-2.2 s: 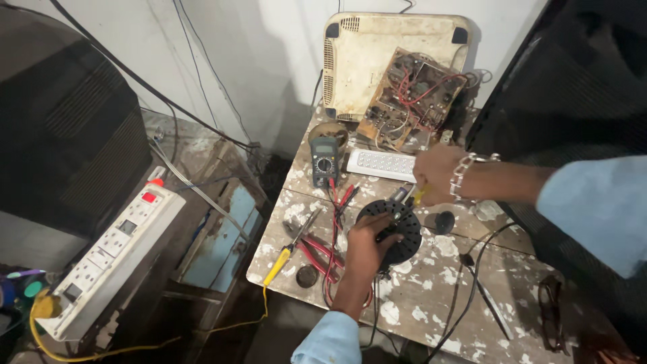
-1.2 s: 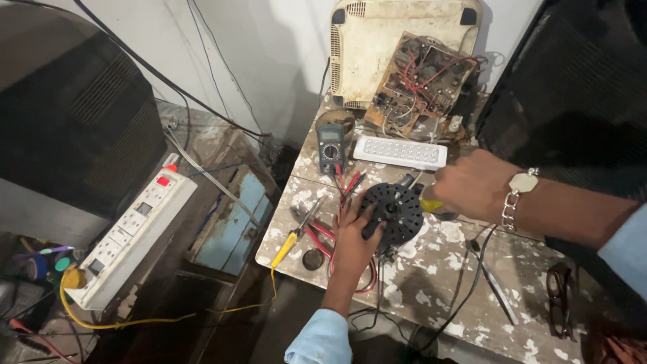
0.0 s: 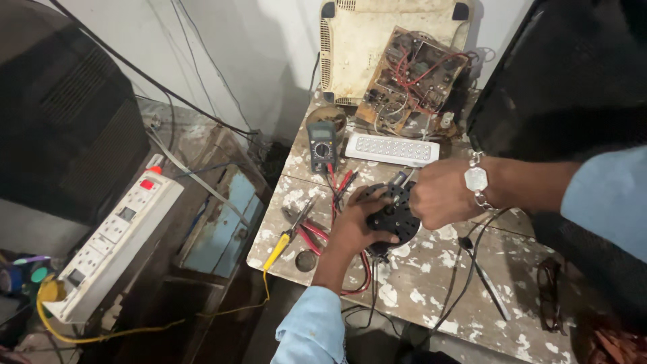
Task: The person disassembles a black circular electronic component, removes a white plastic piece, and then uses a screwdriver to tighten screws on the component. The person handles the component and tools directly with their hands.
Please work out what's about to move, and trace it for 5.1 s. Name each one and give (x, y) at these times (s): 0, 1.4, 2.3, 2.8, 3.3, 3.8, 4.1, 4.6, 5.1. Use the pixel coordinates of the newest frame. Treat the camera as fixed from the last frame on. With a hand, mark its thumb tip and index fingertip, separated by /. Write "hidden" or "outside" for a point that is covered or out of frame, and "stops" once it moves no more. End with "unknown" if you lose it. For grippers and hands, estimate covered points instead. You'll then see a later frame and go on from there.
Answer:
yellow-handled screwdriver: hidden hidden (425, 209) (405, 201) (403, 204) stops
left hand: (392, 248)/(389, 202) (398, 246)/(396, 205) (397, 239)/(395, 202) (391, 233)/(381, 195) (390, 232)/(380, 197) (389, 232)/(381, 198) (388, 233)/(383, 204) (381, 238)/(377, 213) (384, 237)/(378, 212)
right hand: (447, 204)/(448, 202) (450, 219)/(444, 206) (437, 216)/(447, 205) (435, 204)/(429, 201) (431, 203)/(432, 201) (431, 203)/(429, 202) (426, 205)/(416, 196) (410, 210)/(413, 209) (402, 207)/(417, 190)

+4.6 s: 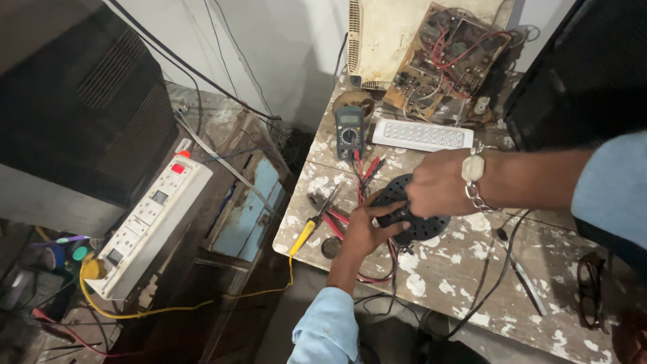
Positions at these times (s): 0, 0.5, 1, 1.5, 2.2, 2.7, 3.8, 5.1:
left hand: (407, 228)/(403, 201) (410, 226)/(405, 201) (419, 233)/(394, 178) (419, 242)/(386, 185) (422, 238)/(395, 187) (420, 241)/(391, 186) stops
right hand: (442, 199)/(444, 198) (432, 196)/(448, 179) (448, 195)/(438, 187) (448, 199)/(450, 196) (445, 217)/(426, 187) (455, 198)/(447, 194) (446, 202)/(442, 192) (439, 202)/(439, 194)

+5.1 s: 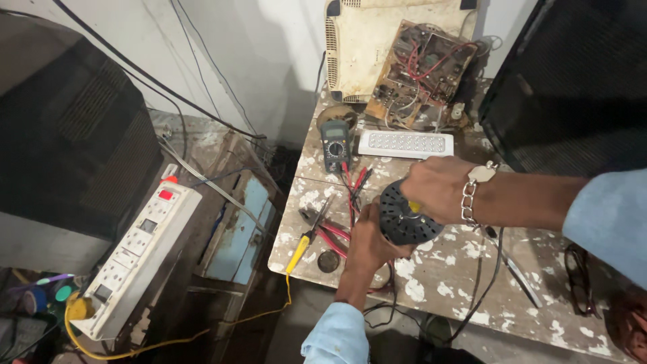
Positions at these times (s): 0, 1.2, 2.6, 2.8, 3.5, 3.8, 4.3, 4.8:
yellow-handled screwdriver: (414, 205) (439, 195) (443, 188) (453, 192) (429, 192) (422, 196) (425, 198) (434, 191)
left hand: (413, 244)/(376, 195) (408, 247)/(372, 197) (378, 195)/(377, 187) (375, 196)/(374, 190) (403, 209)/(415, 196) (401, 211)/(410, 194) (400, 204)/(402, 192) (392, 202)/(393, 192)
right hand: (428, 206)/(427, 198) (440, 209)/(460, 195) (438, 204)/(447, 195) (440, 205)/(452, 200) (425, 197)/(426, 189) (421, 200)/(421, 191) (420, 200)/(421, 187) (423, 196)/(427, 183)

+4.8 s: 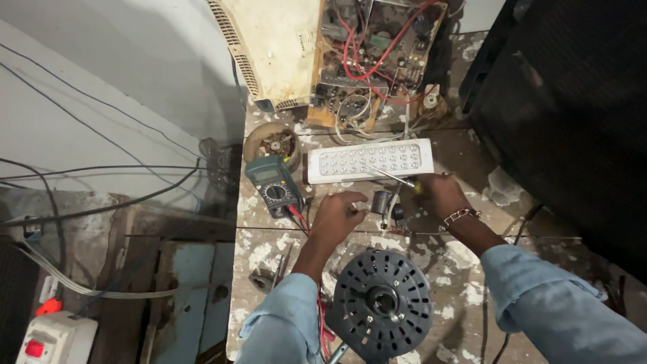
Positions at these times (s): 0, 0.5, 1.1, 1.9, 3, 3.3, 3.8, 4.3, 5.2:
yellow-handled screwdriver: (418, 187) (446, 190) (445, 187) (429, 182) (375, 215) (376, 210) (380, 209) (372, 213) (370, 206)
left hand: (370, 211)/(370, 197) (374, 212)/(374, 197) (377, 216)/(376, 201) (372, 210)/(367, 194) (358, 246)/(352, 229) stops
right hand: (406, 195)/(408, 177) (430, 198)/(441, 189) (433, 192)/(440, 175) (417, 194)/(423, 175) (377, 246)/(377, 233) (381, 240)/(379, 226) (380, 241)/(377, 226) (376, 246)/(380, 222) (374, 236)/(376, 209)

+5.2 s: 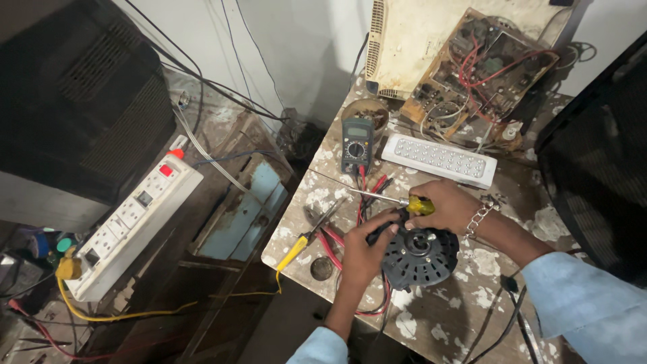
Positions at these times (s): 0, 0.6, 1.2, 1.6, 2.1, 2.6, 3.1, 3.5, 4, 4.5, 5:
yellow-handled screwdriver: (417, 205) (460, 198) (451, 210) stops
small black oblong part: (377, 234) (381, 229) (390, 230) (393, 226) (388, 226) (383, 226) (378, 226) (378, 221) stops
left hand: (395, 228)/(396, 216) (396, 226)/(393, 211) (404, 227)/(405, 213) (403, 224)/(404, 215) (375, 203)/(386, 204) (364, 194)/(372, 206) (401, 221)/(396, 202) stops
right hand: (409, 230)/(420, 211) (469, 214)/(439, 189) (469, 220)/(439, 205) (468, 221)/(443, 206) (459, 225)/(436, 212) (463, 227)/(436, 207) (465, 224)/(442, 209) (470, 223)/(440, 208) (470, 219)/(442, 204) (464, 228)/(434, 207) (467, 222)/(435, 207)

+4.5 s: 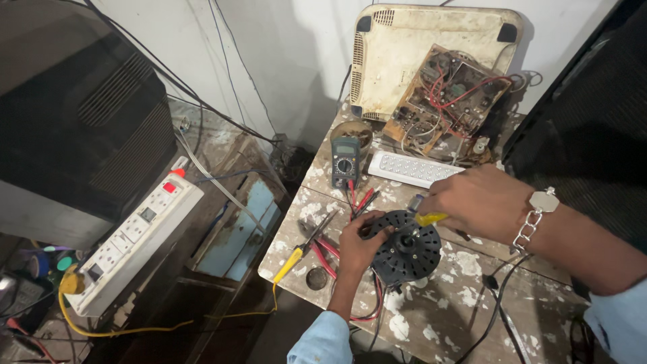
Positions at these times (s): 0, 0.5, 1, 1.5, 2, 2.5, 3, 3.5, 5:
yellow-handled screwdriver: (430, 217) (429, 218) (416, 217) (405, 210) (412, 208) (411, 202) (407, 207) (406, 203) (406, 201)
left hand: (391, 229)/(382, 215) (389, 231)/(380, 215) (390, 231)/(381, 216) (389, 228)/(381, 214) (395, 233)/(396, 221) (389, 231)/(392, 220) (403, 225)/(396, 206) (400, 219)/(403, 199) (403, 212)/(404, 193)
right hand: (444, 229)/(417, 213) (446, 224)/(418, 213) (424, 225)/(436, 214) (425, 203)/(413, 195) (428, 211)/(404, 178) (424, 205)/(430, 178) (395, 197)/(432, 190) (435, 192)/(413, 176) (408, 200)/(436, 189)

